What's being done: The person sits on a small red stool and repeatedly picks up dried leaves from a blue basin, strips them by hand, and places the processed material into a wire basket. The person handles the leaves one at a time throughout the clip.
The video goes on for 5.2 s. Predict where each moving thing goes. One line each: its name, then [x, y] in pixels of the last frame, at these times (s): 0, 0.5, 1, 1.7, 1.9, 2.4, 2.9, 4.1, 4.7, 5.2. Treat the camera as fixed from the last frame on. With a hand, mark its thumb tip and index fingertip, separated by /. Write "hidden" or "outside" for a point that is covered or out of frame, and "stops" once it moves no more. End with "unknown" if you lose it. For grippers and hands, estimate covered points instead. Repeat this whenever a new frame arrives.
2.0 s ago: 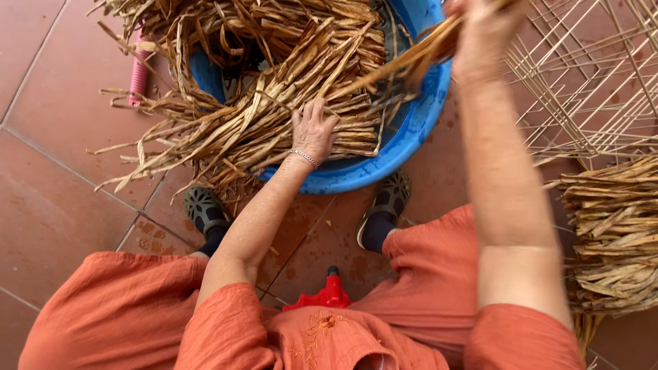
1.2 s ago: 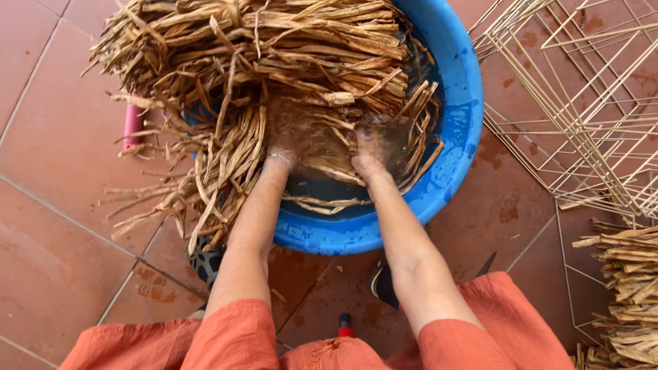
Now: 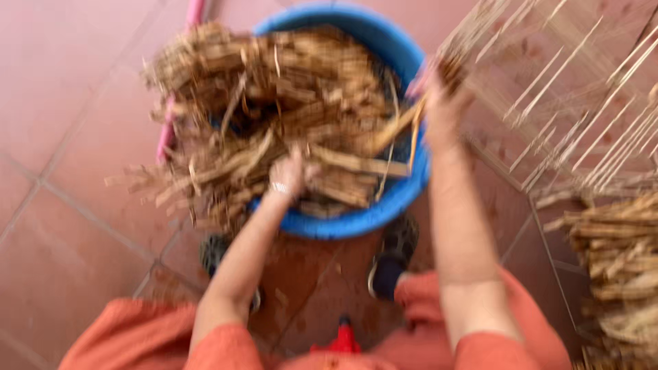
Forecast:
folded bundle of dried leaves: [406, 118] [340, 182] [367, 161] [355, 134] [363, 124] [268, 119] [223, 125] outside [574, 67] [574, 67]
left hand: [315, 170]/[296, 147] [313, 166]/[316, 157] [336, 174]/[320, 127] [357, 138]/[350, 133] [361, 128]/[354, 132] [288, 103]/[294, 111] [85, 66]/[114, 60] outside [471, 51]/[556, 27] [327, 168]/[331, 167]
right hand: [435, 71]/[429, 72] [349, 175]/[335, 154] [344, 125]/[341, 119] [370, 63]/[366, 94] [372, 60]/[367, 92] [300, 180]/[294, 129] [317, 139]/[324, 125] outside [629, 119]/[633, 119] [404, 163]/[405, 152]

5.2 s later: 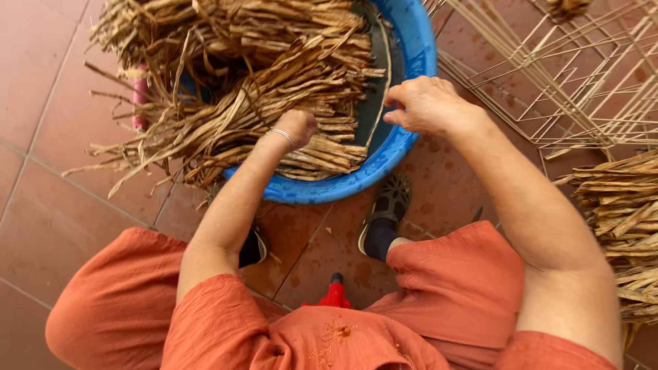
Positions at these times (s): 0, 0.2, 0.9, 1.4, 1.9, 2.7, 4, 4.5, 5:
thin bunch of dried leaf strips: hidden hidden [346, 102] [381, 45] [391, 88] [401, 111] [373, 131] [375, 111] [340, 108]
left hand: [313, 126]/[317, 124] [323, 129]/[324, 117] [339, 111]/[342, 109] [376, 50]/[379, 58] [381, 99]/[382, 104] [373, 137]/[370, 143] [339, 146]/[346, 130] [328, 113]/[328, 109] [336, 113]/[331, 106]
right hand: [387, 118]/[389, 104] [368, 105]/[372, 101] [357, 90]/[350, 89] [399, 6]/[374, 19] [431, 22]/[418, 28] [471, 41]/[463, 41] [380, 94]/[384, 102] [360, 111]/[363, 110] [344, 105]/[345, 91]

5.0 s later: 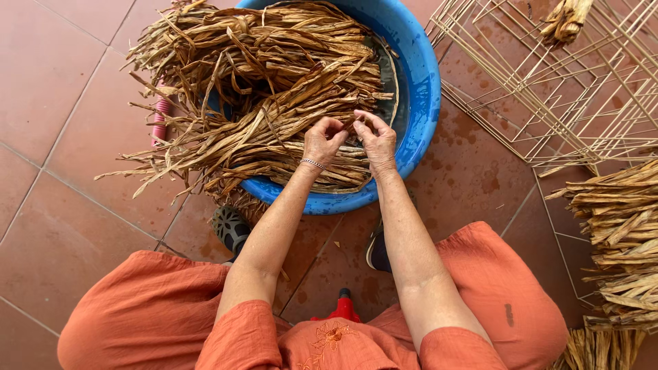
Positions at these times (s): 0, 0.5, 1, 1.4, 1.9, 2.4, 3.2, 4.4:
thin bunch of dried leaf strips: [352, 127] [360, 109] [408, 117] [420, 135] [430, 143] [417, 149] [419, 67] [421, 129]
left hand: [348, 132]/[343, 126] [359, 113]/[362, 109] [390, 131]/[385, 136] [348, 169]/[346, 168] [300, 180]/[305, 173] [355, 146]/[362, 128] [403, 79]/[409, 64] [367, 163]/[365, 161]
right hand: [356, 124]/[357, 112] [364, 107]/[363, 102] [461, 80]/[448, 81] [545, 84]/[532, 84] [565, 91]/[548, 87] [415, 105]/[415, 110] [412, 58]/[407, 57] [532, 73]/[516, 78]

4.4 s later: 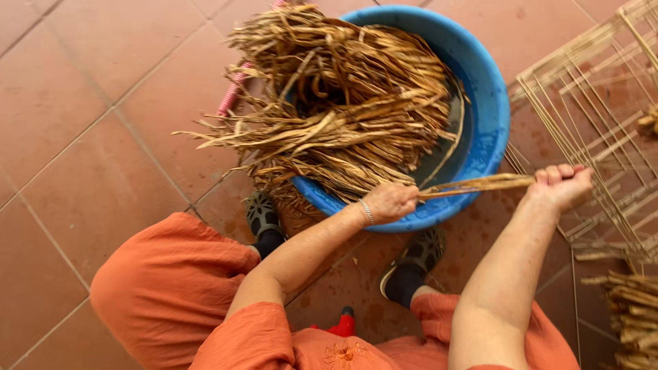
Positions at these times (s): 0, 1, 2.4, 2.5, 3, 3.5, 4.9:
thin bunch of dried leaf strips: [473, 185] [408, 192] [414, 160] [418, 162] [440, 185] [451, 193] [430, 176]
left hand: [411, 202]/[410, 199] [353, 194]/[363, 173] [416, 154]/[411, 156] [418, 160]/[415, 160] [418, 196]/[413, 195] [336, 189]/[337, 188] [415, 160]/[417, 164]
right hand: [602, 165]/[584, 166] [422, 144]/[425, 156] [420, 142]/[410, 144] [428, 141]/[418, 143] [506, 147]/[496, 154] [567, 172]/[554, 177] [429, 159]/[433, 157]

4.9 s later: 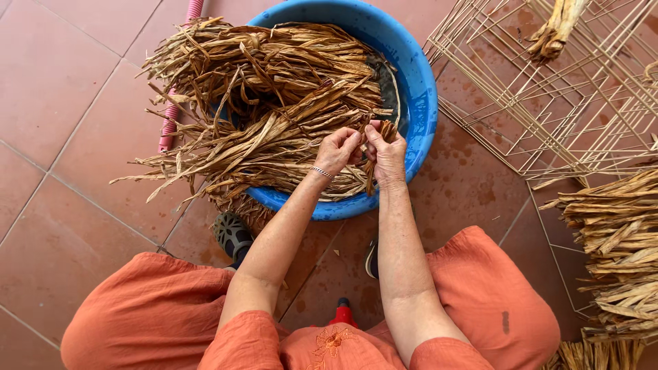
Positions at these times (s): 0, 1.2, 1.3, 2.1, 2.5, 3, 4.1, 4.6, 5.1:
thin bunch of dried leaf strips: [376, 144] [406, 140] [410, 141] [391, 126] [351, 167] [374, 159] [372, 143] [393, 155] [405, 156]
left hand: [358, 133]/[362, 136] [393, 159]/[387, 161] [391, 163]/[386, 162] [314, 179]/[322, 155] [325, 174]/[320, 160] [333, 153]/[330, 146] [363, 144]/[362, 144] [361, 175]/[361, 176] [314, 183]/[310, 185]
right hand: [371, 127]/[374, 125] [464, 99]/[450, 102] [473, 98]/[459, 102] [391, 109]/[392, 114] [339, 160]/[346, 153] [365, 141]/[361, 147] [371, 126]/[361, 132] [458, 103]/[444, 105] [504, 104]/[492, 105]

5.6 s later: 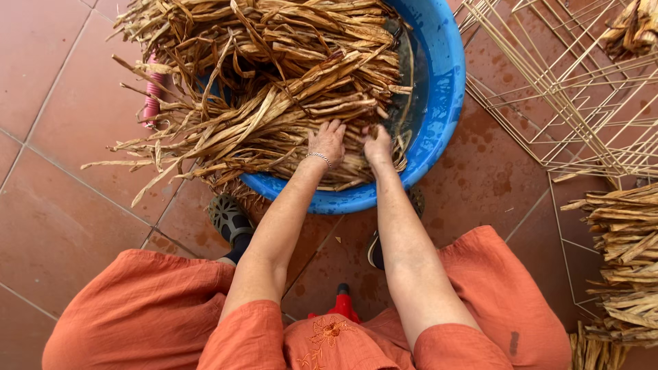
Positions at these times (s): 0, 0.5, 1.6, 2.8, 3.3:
thin bunch of dried leaf strips: [375, 144] [386, 135] [410, 140] [389, 136] [385, 150]
left hand: [344, 142]/[347, 122] [351, 145]/[356, 139] [385, 159]/[380, 160] [327, 170]/[341, 141] [327, 168]/[334, 149]
right hand: [364, 128]/[362, 121] [381, 111]/[381, 115] [460, 95]/[446, 103] [369, 124]/[380, 117] [355, 143]/[366, 134]

